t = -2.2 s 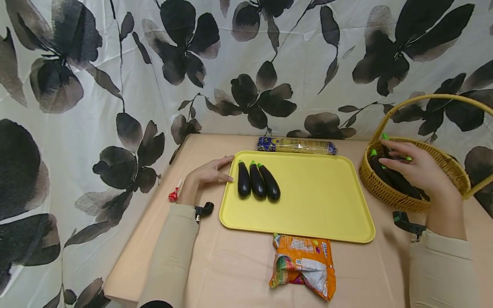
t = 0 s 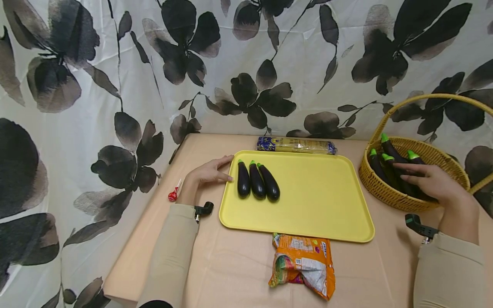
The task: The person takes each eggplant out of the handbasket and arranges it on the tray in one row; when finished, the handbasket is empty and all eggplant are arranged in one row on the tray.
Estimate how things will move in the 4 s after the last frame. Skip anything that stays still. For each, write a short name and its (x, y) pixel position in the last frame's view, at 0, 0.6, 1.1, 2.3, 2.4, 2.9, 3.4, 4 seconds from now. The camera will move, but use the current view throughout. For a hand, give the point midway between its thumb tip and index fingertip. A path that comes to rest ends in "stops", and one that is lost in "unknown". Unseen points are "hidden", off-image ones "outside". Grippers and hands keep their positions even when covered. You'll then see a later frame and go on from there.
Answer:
dark eggplant with green stem: (397, 176) (402, 163) (397, 157) (337, 158) (333, 159) (313, 166) (301, 172) (291, 181)
right hand: (400, 170) (403, 152) (397, 147) (336, 152) (331, 153) (310, 161) (298, 167) (285, 176)

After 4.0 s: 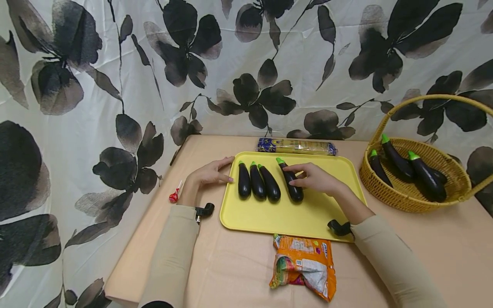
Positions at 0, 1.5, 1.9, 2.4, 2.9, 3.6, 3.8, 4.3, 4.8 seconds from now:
right hand: (286, 177) (277, 180) (283, 169) (307, 158) (326, 151) (353, 146) (361, 146) (376, 152) (380, 159)

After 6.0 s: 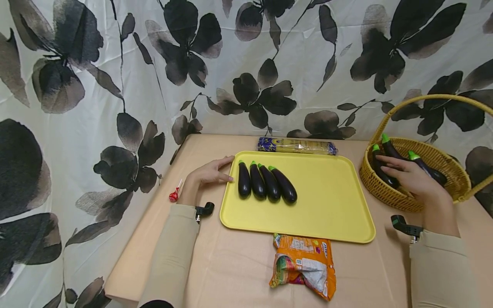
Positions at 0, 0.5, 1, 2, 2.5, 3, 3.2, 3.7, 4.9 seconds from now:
dark eggplant with green stem: (384, 169) (391, 164) (388, 157) (347, 160) (327, 164) (311, 170) (308, 175) (305, 182) (298, 186)
right hand: (381, 161) (386, 155) (384, 152) (340, 156) (323, 161) (306, 167) (303, 173) (299, 180) (295, 180)

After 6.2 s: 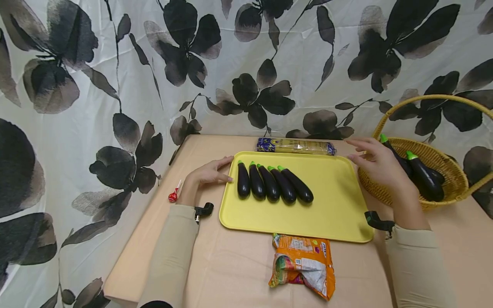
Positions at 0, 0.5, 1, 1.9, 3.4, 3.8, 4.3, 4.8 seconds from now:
dark eggplant with green stem: (397, 158) (397, 158) (397, 158) (394, 158) (391, 151) (378, 149) (356, 154) (337, 159)
right hand: (348, 148) (366, 141) (379, 146) (387, 156) (391, 141) (379, 142) (355, 145) (334, 153)

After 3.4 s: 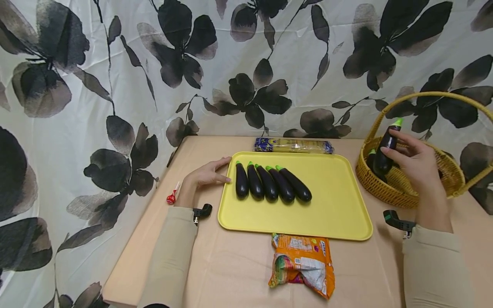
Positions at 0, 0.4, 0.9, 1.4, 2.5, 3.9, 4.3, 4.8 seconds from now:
dark eggplant with green stem: (387, 150) (375, 148) (353, 153) (334, 158) (316, 176) (313, 185) stops
right hand: (388, 139) (375, 141) (352, 144) (331, 153) (310, 173) (306, 180) stops

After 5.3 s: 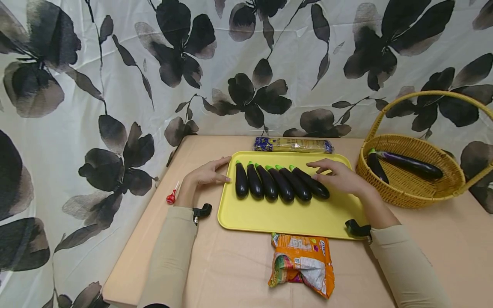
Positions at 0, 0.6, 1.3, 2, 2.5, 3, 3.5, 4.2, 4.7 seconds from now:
dark eggplant with green stem: (377, 168) (377, 168) (377, 168) (377, 168) (378, 168) (379, 169) (378, 166) (377, 159) (385, 153)
right hand: (311, 171) (347, 146) (374, 151) (377, 159) (376, 163) (375, 163) (376, 162) (377, 159) (384, 153)

